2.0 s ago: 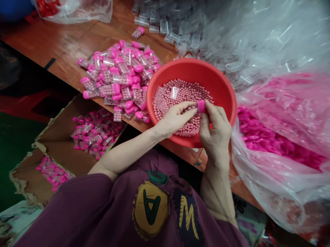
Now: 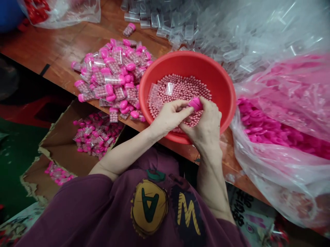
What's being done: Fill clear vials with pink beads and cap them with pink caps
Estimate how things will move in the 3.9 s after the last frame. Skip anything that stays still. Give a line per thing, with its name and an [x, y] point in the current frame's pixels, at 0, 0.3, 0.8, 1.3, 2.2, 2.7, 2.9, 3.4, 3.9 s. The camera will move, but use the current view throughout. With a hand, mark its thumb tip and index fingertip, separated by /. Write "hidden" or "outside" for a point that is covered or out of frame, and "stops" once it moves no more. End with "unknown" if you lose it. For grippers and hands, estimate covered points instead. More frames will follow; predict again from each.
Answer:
clear plastic vial: [188, 109] [192, 115] [175, 97] hidden hidden hidden hidden hidden hidden
pink flip cap: [195, 104] [198, 110] [179, 88] hidden hidden hidden hidden hidden hidden
clear plastic vial: hidden hidden [195, 104] [195, 104] [196, 100] [200, 108] [201, 111] [191, 114] [188, 118]
left hand: [194, 107]/[196, 105] [192, 114]/[202, 109] [174, 87]/[174, 80] [191, 97]/[197, 95] [201, 105]/[200, 106] [196, 109]/[198, 111] [193, 117]/[198, 117] [197, 112]/[201, 111] [188, 118]/[192, 120]
right hand: [180, 118]/[195, 97] [183, 121]/[196, 105] [208, 111]/[230, 94] [224, 107]/[224, 101] [193, 111]/[194, 102] [247, 139]/[245, 135] [240, 136]/[239, 133] [217, 113]/[210, 106] [191, 125]/[192, 121]

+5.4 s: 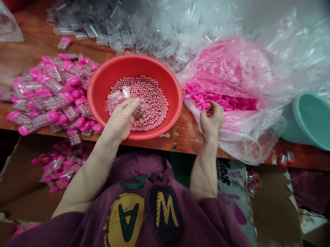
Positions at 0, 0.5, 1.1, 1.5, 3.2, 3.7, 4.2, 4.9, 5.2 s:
pink flip cap: hidden [143, 98] [140, 102] [148, 109] [139, 99] hidden hidden hidden hidden
clear plastic vial: hidden hidden hidden hidden hidden [122, 109] [125, 99] [139, 111] [143, 110]
left hand: [142, 96]/[142, 103] [149, 107]/[149, 102] [145, 106]/[148, 101] [153, 112]/[150, 112] [129, 97]/[136, 99] [84, 109]/[87, 103] [128, 102]/[124, 94] [136, 114]/[136, 114] [136, 112]/[137, 114]
right hand: [202, 110]/[208, 101] [147, 102]/[147, 98] [147, 108]/[141, 104] [153, 87]/[144, 85] [138, 115]/[140, 91] [127, 115]/[125, 113] [128, 106]/[121, 102] [190, 116]/[188, 112] [186, 122]/[183, 118]

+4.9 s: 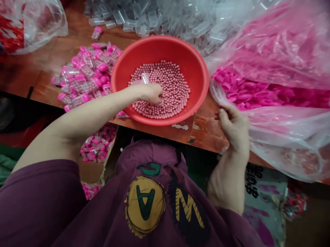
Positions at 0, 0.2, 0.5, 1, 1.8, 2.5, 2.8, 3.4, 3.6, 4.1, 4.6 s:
clear plastic vial: [160, 100] [164, 99] [169, 97] [180, 93] [173, 96] [170, 97] [172, 98] [168, 100] [169, 98] stops
pink flip cap: hidden hidden hidden hidden hidden [179, 88] [186, 82] [176, 84] [182, 79] [171, 84] [170, 87]
left hand: [157, 103]/[156, 103] [157, 101]/[157, 104] [162, 98]/[161, 102] [186, 102]/[187, 96] [177, 94]/[178, 92] [177, 96]/[176, 94] [177, 96]/[178, 93] [167, 86]/[174, 92] [172, 87]/[173, 90] [180, 93]/[176, 93] [176, 95]/[173, 96]
right hand: [218, 109]/[216, 105] [213, 116]/[210, 112] [212, 118]/[208, 114] [239, 94]/[235, 89] unknown

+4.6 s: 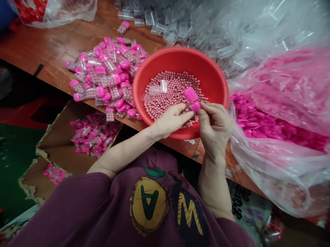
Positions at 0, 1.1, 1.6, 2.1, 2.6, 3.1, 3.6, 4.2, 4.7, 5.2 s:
clear plastic vial: [187, 112] [189, 111] [189, 112] [192, 126] [191, 116] [192, 116] [189, 116] [120, 89] hidden hidden
pink flip cap: [194, 104] [198, 104] [195, 103] [203, 119] [197, 106] [197, 110] [195, 109] [121, 77] hidden hidden
clear plastic vial: [163, 86] [163, 86] [163, 86] [163, 86] [163, 86] [163, 86] [163, 86] [163, 86] [162, 84] [176, 84]
left hand: [197, 111]/[195, 112] [207, 108]/[197, 112] [203, 110]/[200, 113] [212, 115]/[204, 122] [202, 107]/[197, 111] [199, 118]/[198, 107] [195, 108]/[202, 107] [123, 83]/[122, 69] [151, 87]/[158, 82] [169, 88]/[175, 87]
right hand: [198, 109]/[197, 104] [205, 98]/[203, 94] [197, 111]/[197, 107] [221, 91]/[192, 98] [177, 124]/[197, 98] [191, 116]/[195, 102] [181, 119]/[193, 99] [188, 98]/[187, 89] [165, 87]/[164, 84] [182, 91]/[176, 82]

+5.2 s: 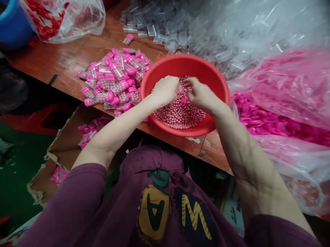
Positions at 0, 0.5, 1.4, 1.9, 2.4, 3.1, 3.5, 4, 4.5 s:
clear plastic vial: [178, 88] [182, 93] [192, 106] [191, 108] [190, 105] [185, 104] [188, 106] [188, 110] [190, 110]
pink flip cap: [185, 100] [210, 92] [203, 97] [201, 99] [195, 97] [189, 97] [194, 101] stops
left hand: [173, 92]/[178, 91] [189, 115]/[193, 111] [195, 107]/[199, 105] [194, 105]/[197, 104] [195, 104]/[197, 102] [194, 99]/[194, 99] [195, 104]/[196, 104] [200, 103]/[196, 105] [195, 101]/[197, 104]
right hand: [185, 94]/[179, 85] [207, 92]/[207, 93] [206, 102]/[200, 92] [205, 102]/[199, 95] [200, 101]/[194, 94] [197, 109]/[188, 95] [194, 108]/[192, 97] [182, 114]/[194, 94] [180, 116]/[194, 93]

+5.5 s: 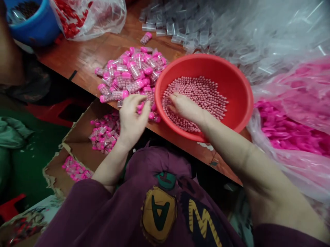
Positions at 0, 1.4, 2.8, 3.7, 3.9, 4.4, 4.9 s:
clear plastic vial: [172, 100] [198, 106] [213, 117] [208, 120] [210, 120] [215, 118] [213, 118]
left hand: [144, 101]/[146, 99] [193, 110]/[194, 108] [216, 111]/[225, 112] [212, 112]/[217, 116] [213, 115]/[218, 115] [215, 125]/[221, 121] [210, 122]/[220, 116]
right hand: [171, 104]/[167, 104] [235, 99]/[237, 100] [225, 119]/[229, 121] [223, 124]/[222, 113] [227, 122]/[225, 114] [228, 117]/[226, 112] [229, 118]/[224, 110]

